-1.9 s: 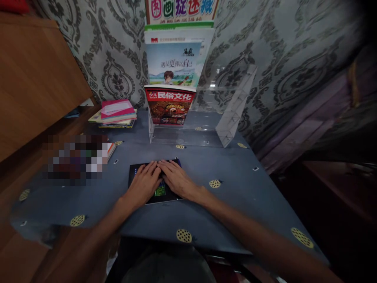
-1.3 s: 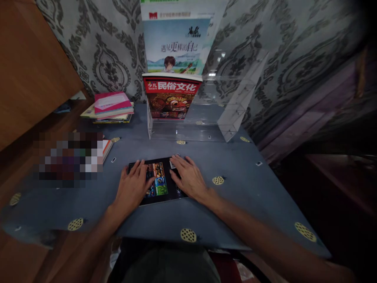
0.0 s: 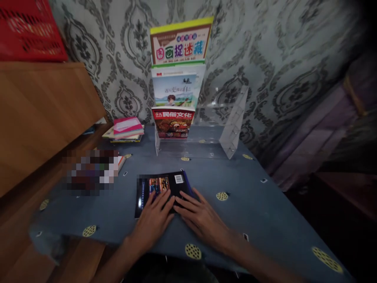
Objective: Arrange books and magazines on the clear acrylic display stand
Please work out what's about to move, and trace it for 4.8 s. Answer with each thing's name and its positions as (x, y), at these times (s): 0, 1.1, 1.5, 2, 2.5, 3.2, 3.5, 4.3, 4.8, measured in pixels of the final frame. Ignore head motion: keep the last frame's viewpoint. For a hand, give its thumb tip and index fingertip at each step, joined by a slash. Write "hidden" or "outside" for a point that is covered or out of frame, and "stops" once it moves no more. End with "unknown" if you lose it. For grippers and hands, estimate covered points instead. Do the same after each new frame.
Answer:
left hand: (172, 211)/(176, 197) (143, 213)/(156, 205) (145, 204)/(153, 202) (147, 165)/(147, 169) (158, 180)/(158, 180) (161, 193)/(162, 188) (145, 190)/(145, 181) (146, 191)/(147, 183) (149, 190)/(150, 184)
right hand: (184, 215)/(172, 210) (191, 218)/(183, 209) (192, 198)/(183, 189) (186, 168)/(187, 173) (184, 177)/(188, 179) (173, 186)/(169, 188) (170, 187)/(166, 189) (176, 185)/(172, 183) (188, 175)/(182, 175)

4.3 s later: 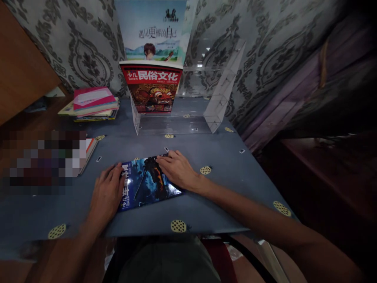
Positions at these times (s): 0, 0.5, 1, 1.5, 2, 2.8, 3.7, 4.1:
dark blue military and sports book: (147, 180) (150, 179) (150, 179) (150, 180) (147, 179) (149, 166) (152, 166) (152, 166)
left hand: (124, 177)/(126, 168) (128, 176)/(130, 168) (166, 173)/(175, 175) (163, 201)/(180, 207) (167, 206)/(181, 205) (132, 199)/(138, 203) (132, 167)/(133, 162) (132, 166)/(133, 161)
right hand: (159, 165)/(155, 163) (172, 153)/(166, 154) (173, 152)/(166, 154) (172, 154)/(166, 154) (165, 169)/(161, 160) (170, 188)/(173, 180) (134, 156)/(133, 143) (153, 148)/(153, 137)

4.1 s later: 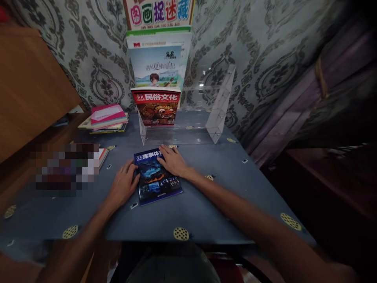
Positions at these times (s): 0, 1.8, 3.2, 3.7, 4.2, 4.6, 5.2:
dark blue military and sports book: (157, 174) (153, 170) (149, 158) (151, 157) (151, 158) (150, 153) (160, 136)
left hand: (139, 173)/(139, 169) (141, 158)/(142, 161) (126, 149)/(136, 150) (131, 155)/(136, 158) (140, 161)/(139, 158) (140, 158)/(135, 159) (151, 135)/(148, 135)
right hand: (158, 158)/(158, 147) (158, 168)/(164, 151) (172, 158)/(163, 155) (173, 158)/(164, 157) (171, 160)/(164, 155) (173, 153)/(164, 150) (175, 132)/(170, 134)

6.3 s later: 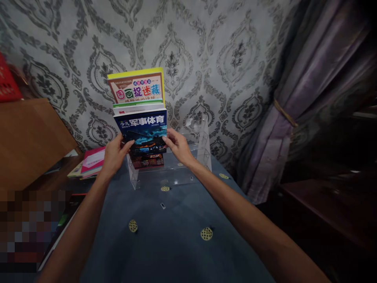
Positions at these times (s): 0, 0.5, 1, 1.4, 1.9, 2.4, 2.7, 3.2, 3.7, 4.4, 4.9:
dark blue military and sports book: (143, 137) (144, 142) (146, 148) stops
left hand: (134, 140)/(130, 141) (133, 146)/(130, 147) (133, 152)/(129, 153) (133, 154)/(128, 151) (131, 152)/(128, 154) (131, 153)/(128, 154) (131, 153)/(128, 153) (130, 153)/(129, 153) (130, 155)/(128, 152) (127, 154)/(129, 154) (126, 154)/(128, 152)
right hand: (161, 137)/(159, 134) (159, 143)/(158, 144) (161, 151)/(160, 147) (161, 153)/(160, 148) (161, 154)/(160, 153) (162, 154)/(160, 153) (162, 154)/(160, 153) (161, 153)/(159, 152) (161, 155)/(160, 152) stops

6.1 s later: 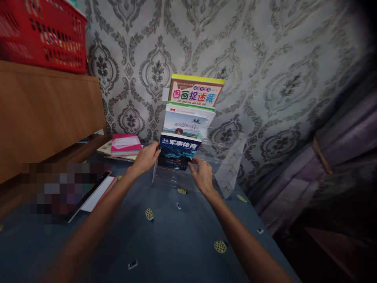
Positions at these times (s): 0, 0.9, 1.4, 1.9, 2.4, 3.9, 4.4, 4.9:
left hand: (159, 150)/(159, 151) (161, 145)/(161, 147) (161, 145)/(161, 146) (162, 145)/(159, 148) (161, 144)/(159, 148) (162, 144)/(161, 145) (150, 154)/(147, 150) unknown
right hand: (190, 162)/(188, 159) (191, 157)/(189, 155) (191, 158)/(190, 156) (189, 158)/(188, 155) (189, 158)/(187, 156) (189, 156)/(189, 152) (197, 167)/(195, 165) (170, 212)/(169, 213)

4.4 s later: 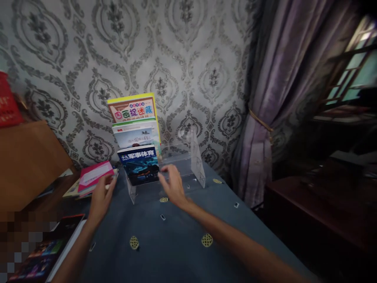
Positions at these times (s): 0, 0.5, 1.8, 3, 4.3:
black book with orange-red spine: (40, 252) hidden (29, 268) (146, 258) (145, 266)
right hand: (160, 174)/(159, 173) (153, 229)/(152, 230) (152, 232)/(149, 235) (133, 276)/(124, 265) (154, 240)/(149, 223)

